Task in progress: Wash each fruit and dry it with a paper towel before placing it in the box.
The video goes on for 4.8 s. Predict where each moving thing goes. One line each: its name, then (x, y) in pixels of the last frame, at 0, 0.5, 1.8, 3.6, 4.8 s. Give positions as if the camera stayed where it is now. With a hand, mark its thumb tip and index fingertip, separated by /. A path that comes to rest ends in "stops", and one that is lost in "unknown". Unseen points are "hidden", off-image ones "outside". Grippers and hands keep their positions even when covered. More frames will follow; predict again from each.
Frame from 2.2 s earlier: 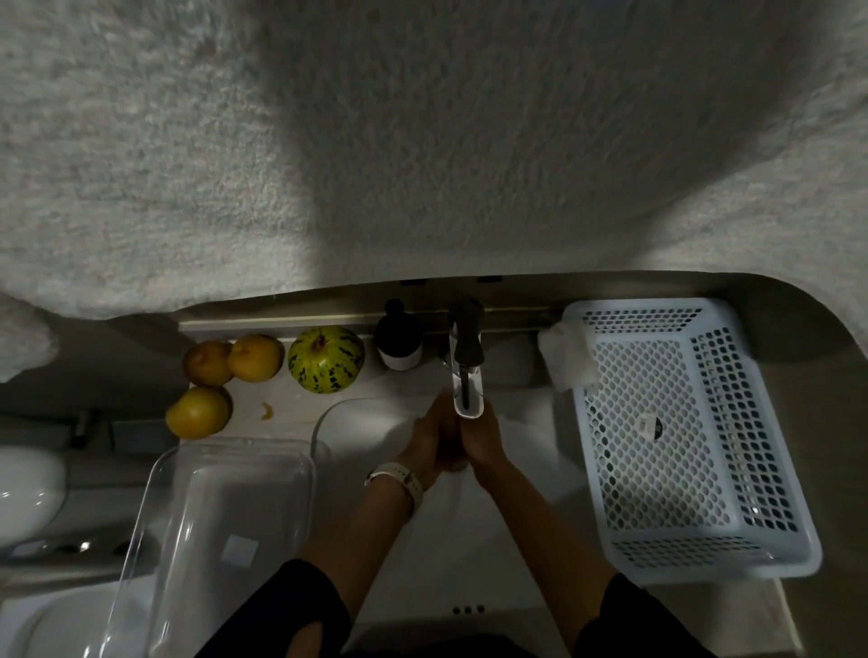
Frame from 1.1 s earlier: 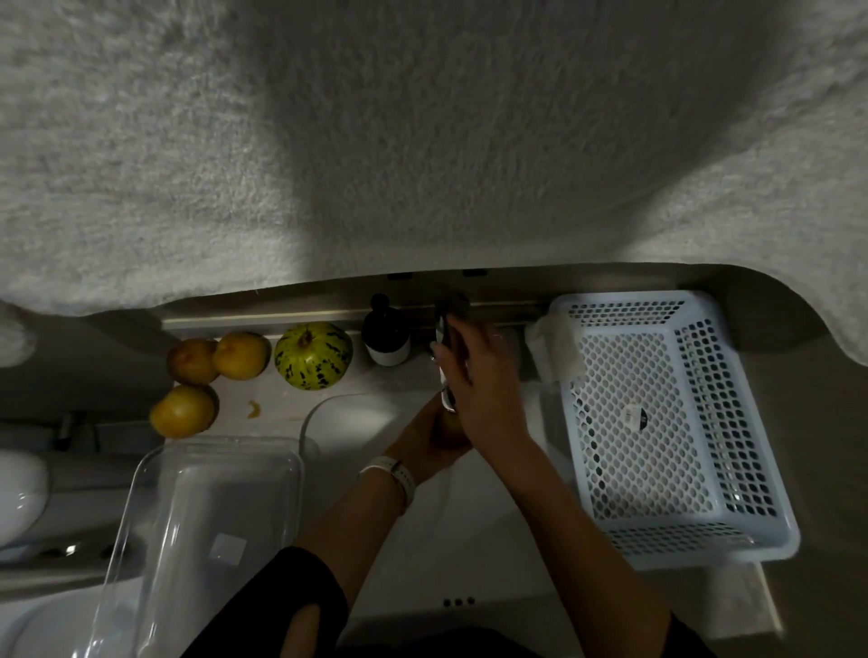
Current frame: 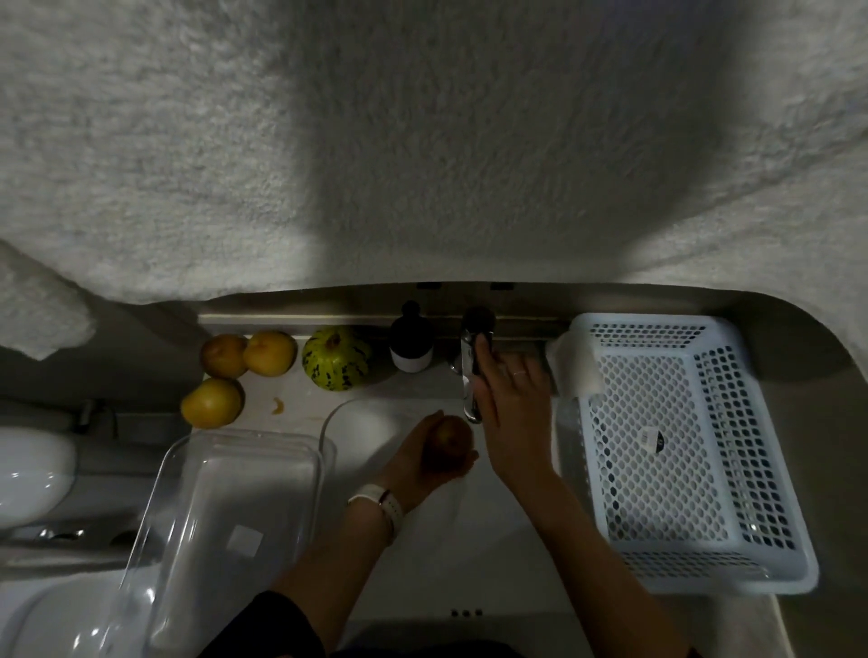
round yellow pear: (450, 441) (402, 448) (381, 428) (417, 474) (423, 451)
chrome faucet lever: (480, 339) (481, 360) stops
left hand: (450, 418)/(461, 432) (398, 425)/(401, 426) (363, 402)/(395, 408) (416, 440)/(442, 441) (405, 431)/(427, 415)
right hand: (478, 375)/(483, 338) (410, 313)/(418, 295) (430, 324)/(428, 317) (419, 436)/(411, 429) (440, 425)/(431, 415)

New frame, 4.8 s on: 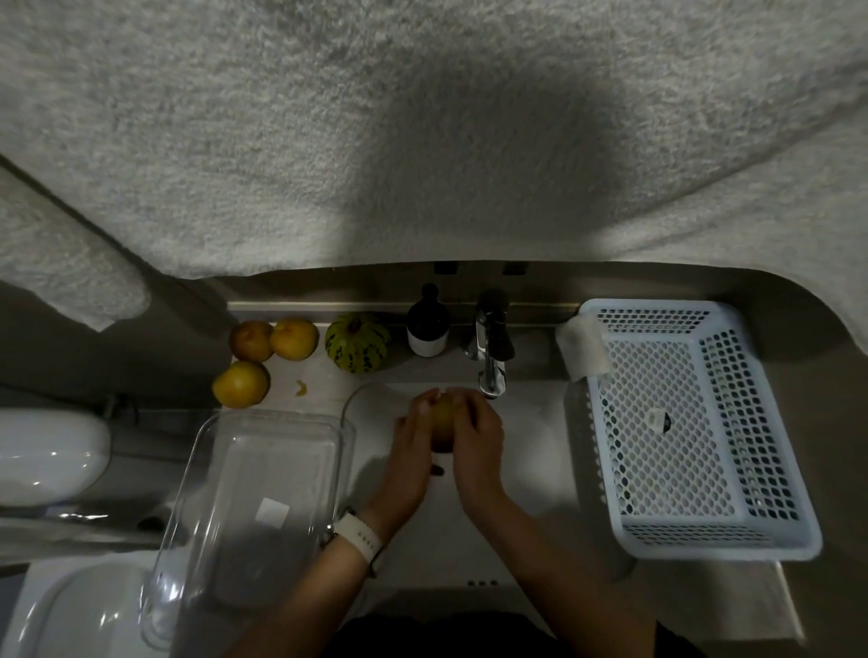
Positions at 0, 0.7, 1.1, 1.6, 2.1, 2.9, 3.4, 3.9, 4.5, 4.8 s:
round yellow pear: (442, 422) (441, 437) (422, 451) (441, 412) (441, 427) (447, 425) (417, 421) (445, 433) (441, 427) (433, 402)
left hand: (426, 402)/(446, 389) (442, 420)/(442, 414) (423, 411)/(447, 414) (420, 383)/(433, 395) (440, 396)/(440, 404) (462, 419)/(449, 404) (417, 378)/(450, 386) (442, 403)/(442, 399) (450, 413)/(443, 388) (441, 383)/(427, 366)
right hand: (459, 398)/(450, 390) (443, 406)/(425, 418) (422, 409)/(415, 395) (454, 379)/(437, 379) (450, 397)/(431, 399) (446, 404)/(423, 409) (424, 387)/(411, 369) (443, 395)/(426, 409) (442, 397)/(425, 404) (453, 377)/(433, 370)

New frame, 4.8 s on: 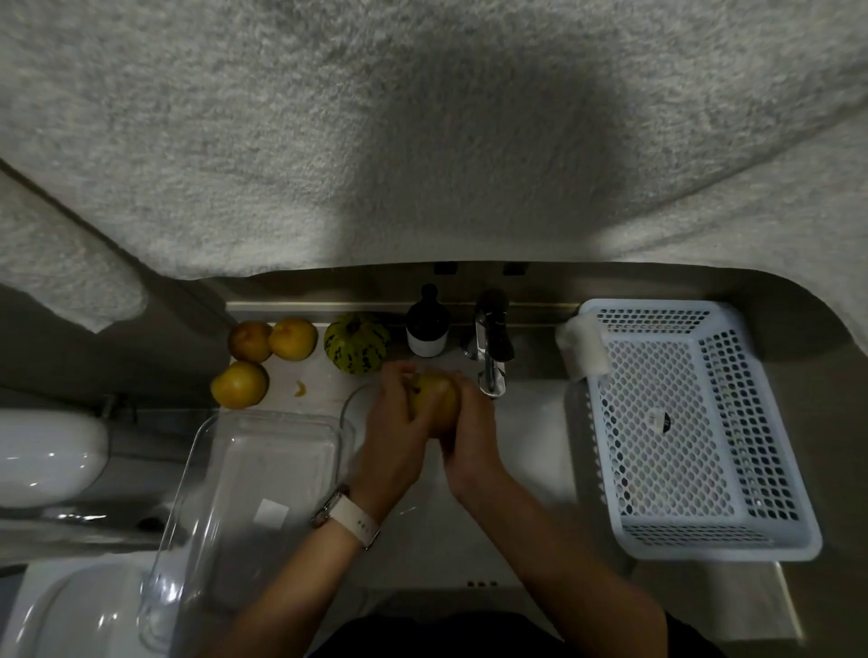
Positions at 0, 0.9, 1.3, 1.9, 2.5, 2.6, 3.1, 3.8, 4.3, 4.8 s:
round yellow pear: (433, 403) (429, 432) (460, 428) (474, 438) (482, 432) (470, 429) (478, 435) (465, 430) (474, 426) (481, 434)
left hand: (441, 384)/(427, 367) (436, 393)/(458, 403) (444, 395)/(457, 395) (477, 399)/(480, 420) (501, 398)/(510, 416) (474, 399)/(495, 415) (484, 404)/(498, 420) (466, 395)/(487, 412) (472, 391)/(495, 407) (481, 405)/(490, 412)
right hand: (453, 377)/(433, 371) (424, 390)/(420, 375) (474, 392)/(456, 389) (517, 356)/(488, 371) (492, 403)/(480, 408) (472, 398)/(467, 402) (486, 406)/(475, 413) (465, 397)/(467, 394) (479, 403)/(479, 396) (493, 408)/(479, 412)

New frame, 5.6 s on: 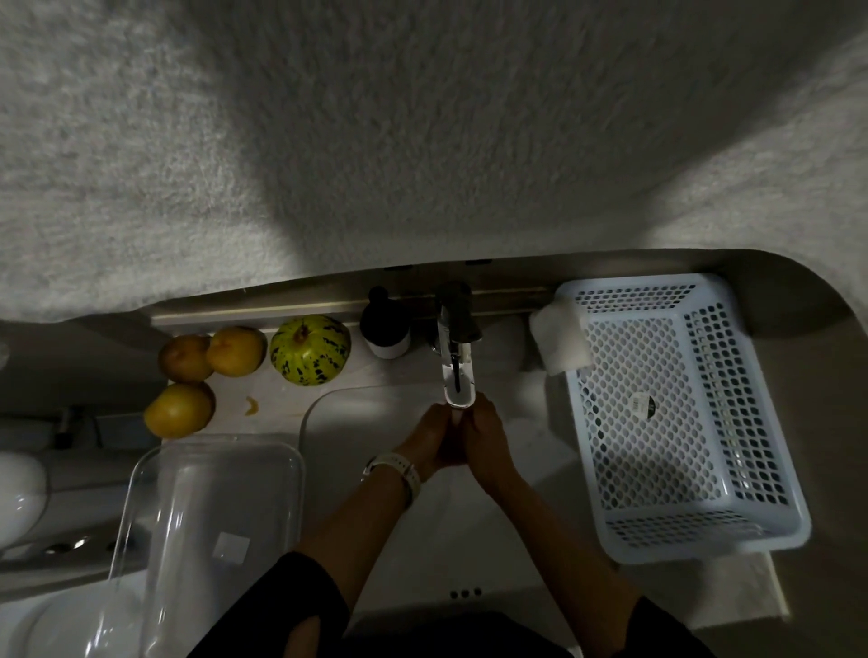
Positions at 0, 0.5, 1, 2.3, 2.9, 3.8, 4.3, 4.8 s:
round yellow pear: (456, 437) (435, 442) (460, 432) (451, 461) (459, 464) (434, 489) (426, 473) (452, 458)
white paper towel: (560, 336) (560, 336) (560, 336) (546, 326) (587, 389) (447, 462) (439, 481) (485, 468)
left hand: (465, 400)/(484, 414) (437, 403)/(464, 417) (467, 411)/(481, 421) (445, 430)/(468, 446) (447, 437)/(481, 451) (441, 449)/(465, 453) (426, 436)/(461, 438) (466, 475)/(458, 435)
right hand: (461, 393)/(443, 402) (422, 405)/(420, 410) (466, 399)/(451, 394) (561, 355)/(562, 304) (613, 410)/(608, 361) (442, 439)/(441, 445) (442, 477)/(428, 434) (489, 438)/(446, 450)

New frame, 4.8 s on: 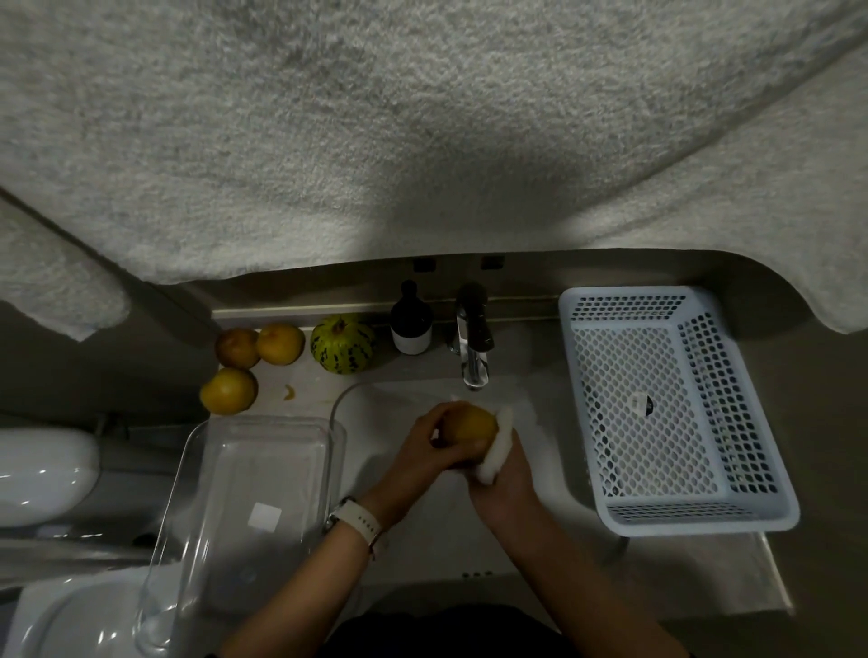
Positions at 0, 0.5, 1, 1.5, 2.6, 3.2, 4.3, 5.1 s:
round yellow pear: (468, 430) (473, 439) (471, 437) (464, 427) (463, 438) (456, 417) (355, 410) (285, 469)
white paper towel: (496, 446) (491, 450) (502, 456) (485, 425) (479, 431) (602, 319) (566, 333) (566, 333)
left hand: (480, 439)/(473, 409) (495, 469)/(476, 420) (491, 464)/(474, 411) (459, 409)/(471, 419) (476, 409)/(489, 429) (452, 405)/(462, 411) (333, 396)/(368, 399) (185, 398)/(178, 394)
right hand: (500, 415)/(462, 427) (485, 419)/(468, 422) (452, 442)/(467, 428) (499, 394)/(481, 389) (489, 404)/(477, 392) (624, 302)/(606, 307) (377, 371)/(386, 329) (300, 495)/(266, 451)

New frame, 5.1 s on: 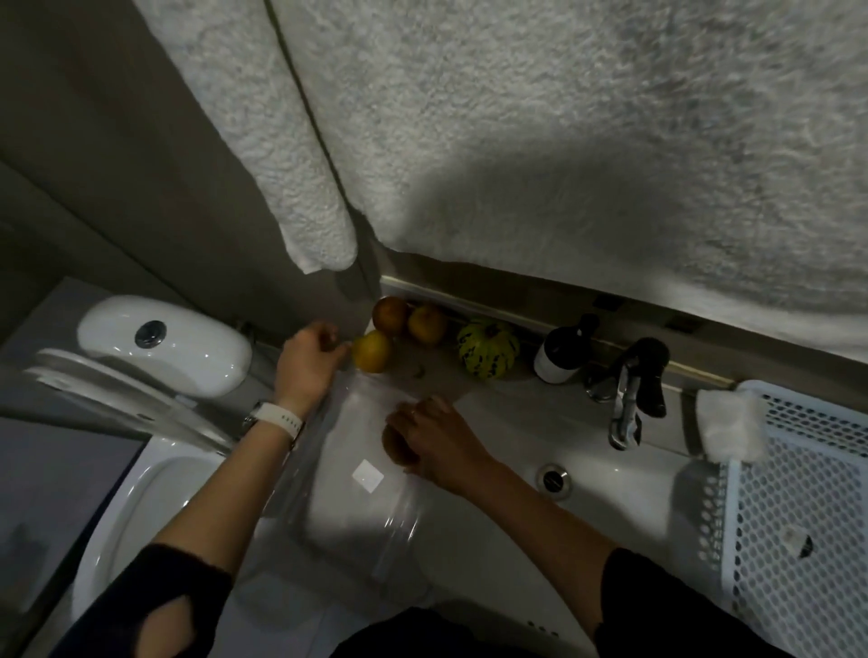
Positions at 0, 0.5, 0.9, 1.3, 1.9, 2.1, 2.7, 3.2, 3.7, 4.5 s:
yellow pear: (372, 353) (374, 346) (377, 347) (386, 344) (561, 440) (587, 454) (606, 464) (613, 464) (582, 470) (577, 469)
chrome faucet lever: (651, 384) (651, 384) (651, 384) (651, 384) (640, 379) (641, 383) (639, 375) stops
left hand: (348, 346)/(343, 341) (388, 362)/(365, 326) (396, 366)/(372, 332) (411, 358)/(396, 337) (557, 430)/(563, 432) (588, 458)/(588, 444) (621, 460)/(631, 453) (618, 434)/(639, 457) (588, 433)/(615, 465) (604, 437)/(619, 464)
right hand: (409, 472)/(393, 419) (406, 458)/(389, 412) (404, 458)/(387, 400) (461, 391)/(456, 355) (623, 396)/(624, 378) (637, 409)/(641, 395) (645, 399)/(646, 402) (679, 386)/(674, 386) (588, 432)/(594, 425) (575, 435)/(582, 428)

